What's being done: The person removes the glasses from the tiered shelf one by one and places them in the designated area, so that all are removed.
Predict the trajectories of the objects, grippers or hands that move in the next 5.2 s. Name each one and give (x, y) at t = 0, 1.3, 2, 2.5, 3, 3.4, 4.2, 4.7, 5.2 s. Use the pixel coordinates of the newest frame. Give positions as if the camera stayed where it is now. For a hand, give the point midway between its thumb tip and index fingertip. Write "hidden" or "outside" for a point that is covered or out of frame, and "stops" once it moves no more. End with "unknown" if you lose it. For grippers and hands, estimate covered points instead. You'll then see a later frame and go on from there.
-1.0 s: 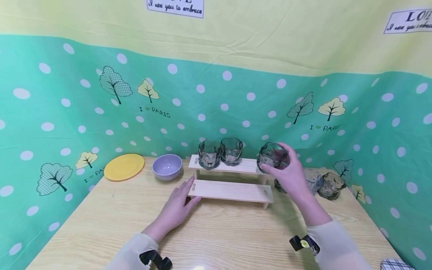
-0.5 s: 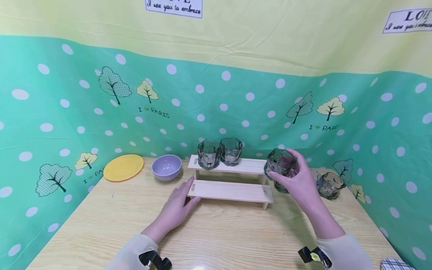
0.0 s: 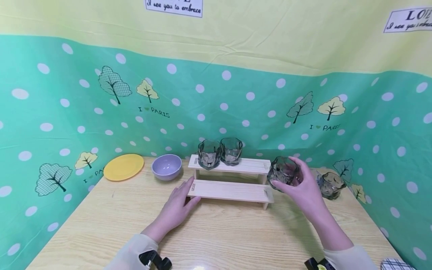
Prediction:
smoky faceted glass: (284, 173) (297, 186) (292, 194) (291, 195) (292, 195) (292, 197) (291, 197) (296, 197) (296, 197)
right hand: (281, 167) (295, 182) (290, 192) (289, 193) (289, 194) (289, 195) (289, 193) (291, 180) (274, 166)

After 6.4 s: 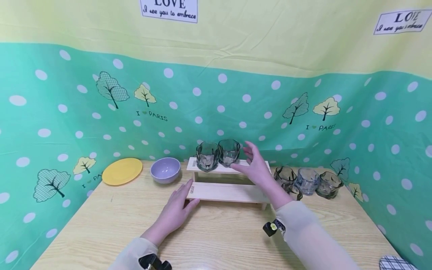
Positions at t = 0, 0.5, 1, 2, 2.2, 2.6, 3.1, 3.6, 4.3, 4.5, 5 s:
smoky faceted glass: (229, 153) (229, 153) (229, 153) (229, 153) (230, 153) (231, 153) (233, 152) (242, 153) (267, 157) (276, 158) (299, 163)
right hand: (237, 152) (230, 149) (227, 149) (226, 149) (227, 149) (227, 150) (230, 148) (240, 148) (265, 152) (274, 152) (297, 157)

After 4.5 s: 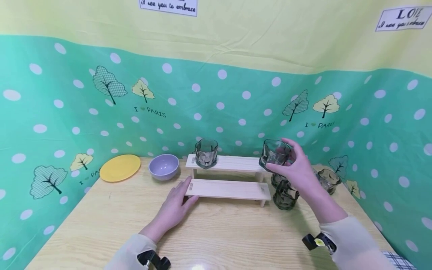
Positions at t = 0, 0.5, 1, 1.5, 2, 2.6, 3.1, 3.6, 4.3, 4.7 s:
smoky faceted glass: (275, 156) (298, 161) (319, 173) (327, 186) (319, 193) (312, 197) stops
right hand: (274, 150) (296, 155) (315, 167) (325, 180) (317, 189) (309, 195) (305, 194) (307, 190) (285, 168) (261, 160)

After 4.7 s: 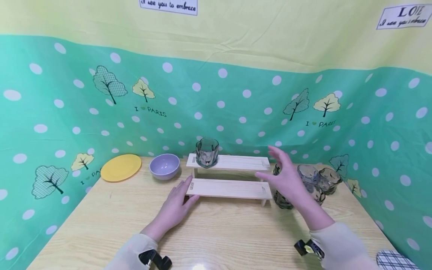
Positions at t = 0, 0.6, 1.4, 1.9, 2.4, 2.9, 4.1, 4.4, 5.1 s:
smoky faceted glass: (207, 153) (207, 153) (207, 153) (207, 153) (207, 152) (208, 152) (211, 154) (217, 154) (231, 159)
right hand: (261, 159) (229, 155) (212, 152) (209, 150) (206, 149) (205, 148) (206, 149) (212, 149) (226, 155)

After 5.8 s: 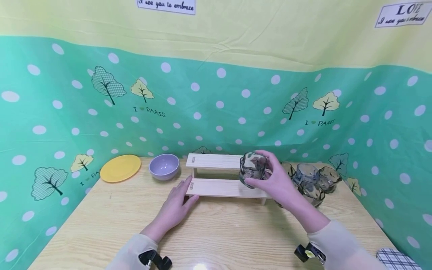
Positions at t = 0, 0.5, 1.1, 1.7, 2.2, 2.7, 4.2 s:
smoky faceted glass: (254, 170) (275, 174) (302, 176) (328, 176) (345, 182) (350, 186) (338, 198)
right hand: (249, 165) (270, 168) (297, 170) (327, 171) (346, 173) (352, 178) (337, 195)

